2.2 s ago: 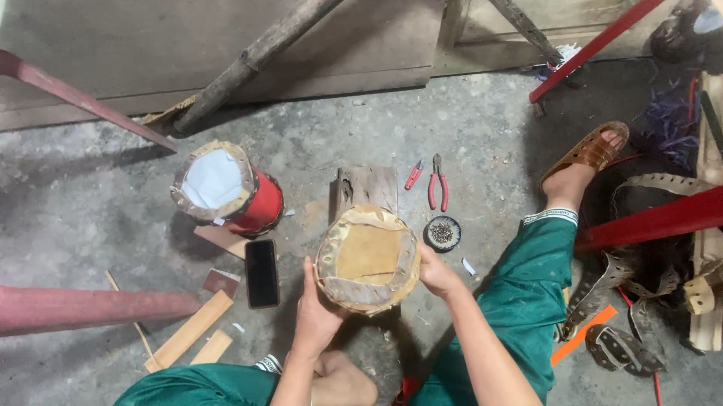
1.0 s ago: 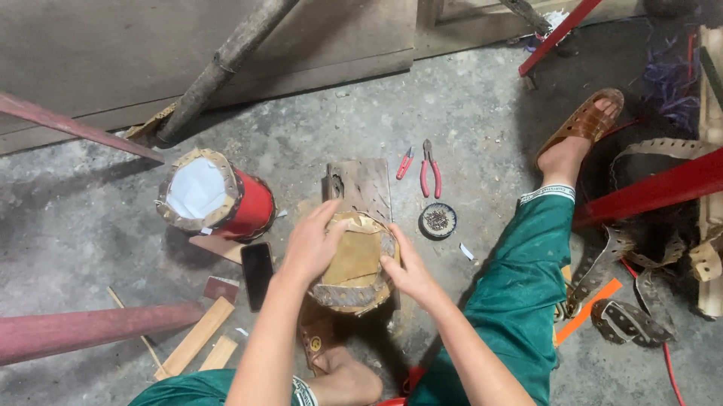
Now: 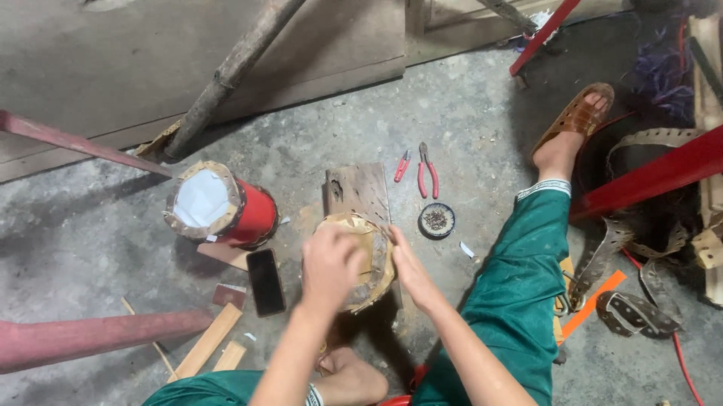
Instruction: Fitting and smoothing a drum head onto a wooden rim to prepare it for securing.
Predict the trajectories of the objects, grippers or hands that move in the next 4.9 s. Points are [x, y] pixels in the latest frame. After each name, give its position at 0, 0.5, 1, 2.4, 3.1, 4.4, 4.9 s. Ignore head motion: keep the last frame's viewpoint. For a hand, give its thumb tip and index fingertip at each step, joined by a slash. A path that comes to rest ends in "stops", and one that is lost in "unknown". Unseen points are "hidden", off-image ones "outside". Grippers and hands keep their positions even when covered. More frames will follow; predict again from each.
small drum with tan hide head: [355, 264] [352, 262] [349, 262] [352, 260] [374, 262] [364, 259] [357, 259]
left hand: [368, 251]/[360, 245] [360, 275]/[359, 272] [326, 291]/[298, 266] [325, 276]/[305, 254] [335, 271]/[319, 249] [347, 292]/[312, 262] [370, 303]/[309, 270]
right hand: [391, 246]/[385, 224] [401, 265]/[398, 242] [385, 282]/[399, 255] [363, 228]/[352, 210] [388, 224]/[383, 207] [401, 269]/[421, 238] [374, 286]/[392, 245]

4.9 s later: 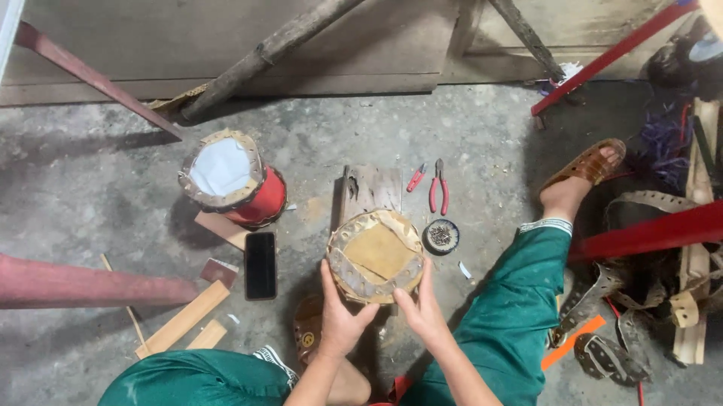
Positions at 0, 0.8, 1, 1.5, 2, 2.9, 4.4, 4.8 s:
left hand: [382, 303]/[323, 260] [388, 313]/[349, 282] [398, 299]/[401, 302] [359, 306]/[366, 309] [350, 344]/[342, 344] [323, 305]/[320, 316] [338, 237]/[345, 224] [324, 238]/[329, 221]
right hand: [395, 286]/[413, 249] [416, 308]/[418, 286] [424, 307]/[423, 290] [435, 306]/[429, 293] [439, 306]/[430, 295] [450, 301]/[440, 291] [390, 213]/[376, 214] [424, 228]/[413, 213]

